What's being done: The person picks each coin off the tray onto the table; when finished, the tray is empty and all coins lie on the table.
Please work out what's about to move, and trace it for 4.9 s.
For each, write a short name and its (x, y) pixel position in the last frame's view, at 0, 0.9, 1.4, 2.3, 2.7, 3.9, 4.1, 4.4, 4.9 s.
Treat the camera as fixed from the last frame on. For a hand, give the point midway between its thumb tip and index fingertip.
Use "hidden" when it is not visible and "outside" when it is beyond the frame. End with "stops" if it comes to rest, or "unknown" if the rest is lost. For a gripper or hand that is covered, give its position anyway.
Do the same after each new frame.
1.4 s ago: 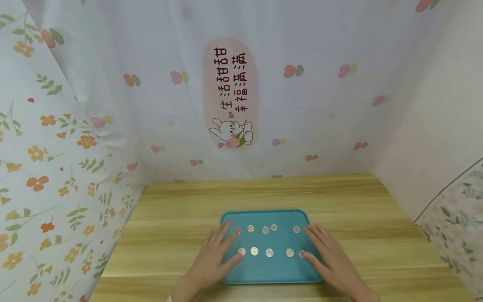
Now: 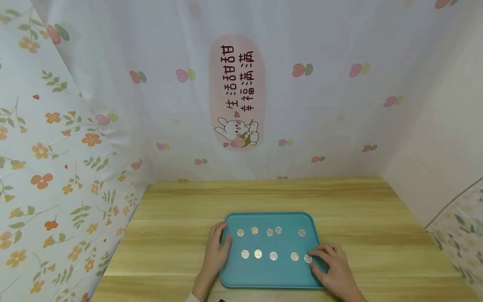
silver coin: (308, 258) (308, 258) hidden hidden hidden (336, 229) stops
right hand: (311, 262) (310, 261) (317, 255) (342, 228) (340, 225) (320, 240) (308, 251) (297, 260) (295, 261)

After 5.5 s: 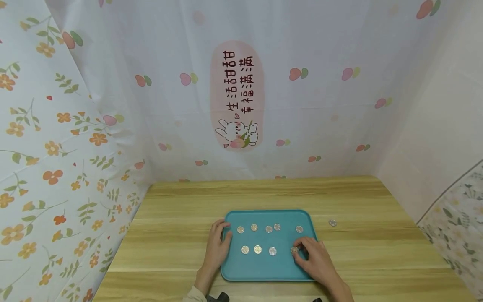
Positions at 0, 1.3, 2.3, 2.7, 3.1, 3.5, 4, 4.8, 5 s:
pale gold coin: (294, 250) (307, 236) (346, 224) (344, 223) (343, 222) hidden hidden (345, 223) (345, 223)
left hand: (233, 230) (231, 231) (233, 232) (233, 231) (233, 231) (233, 231) (230, 220) (235, 211) (233, 211)
right hand: (297, 253) (309, 237) (348, 222) (347, 221) (346, 221) (350, 220) (351, 220) (307, 226) (303, 227)

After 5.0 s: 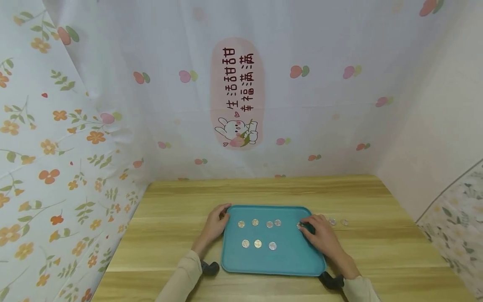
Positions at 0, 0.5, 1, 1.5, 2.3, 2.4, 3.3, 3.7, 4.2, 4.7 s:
teal plastic tray: (272, 239) (267, 232) stops
silver coin: (300, 225) (294, 219) (295, 220) (299, 220) (358, 220) stops
right hand: (303, 226) (295, 219) (295, 221) (299, 222) (361, 219) (360, 219) (360, 220) (363, 220) (347, 224) (307, 227)

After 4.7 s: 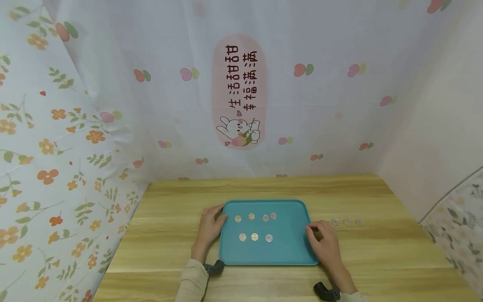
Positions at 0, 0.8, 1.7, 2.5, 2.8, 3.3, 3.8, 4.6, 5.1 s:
silver coin: (269, 237) (269, 237) (267, 237) (268, 237) (266, 237) (265, 236) (264, 234) (303, 220) (319, 220)
right hand: (310, 228) (264, 235) (270, 239) (270, 240) (268, 239) (264, 238) (263, 236) (303, 221) (320, 221)

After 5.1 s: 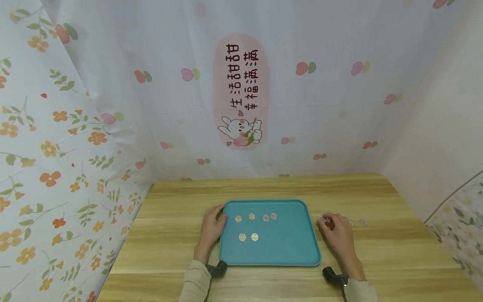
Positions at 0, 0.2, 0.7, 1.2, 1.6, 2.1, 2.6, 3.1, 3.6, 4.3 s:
right hand: (324, 220) (323, 222) (324, 220) (327, 219) (314, 219) (273, 233) (251, 241) (256, 238) stops

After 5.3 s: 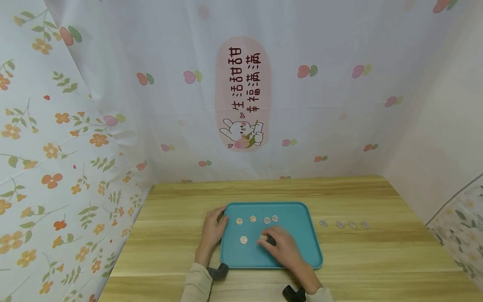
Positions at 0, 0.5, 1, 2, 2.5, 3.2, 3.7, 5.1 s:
shiny gold coin: (263, 238) (321, 231) (369, 226) (379, 224) stops
right hand: (262, 240) (325, 229) (373, 226) (384, 224) (385, 222) (313, 225) (271, 237) (246, 241)

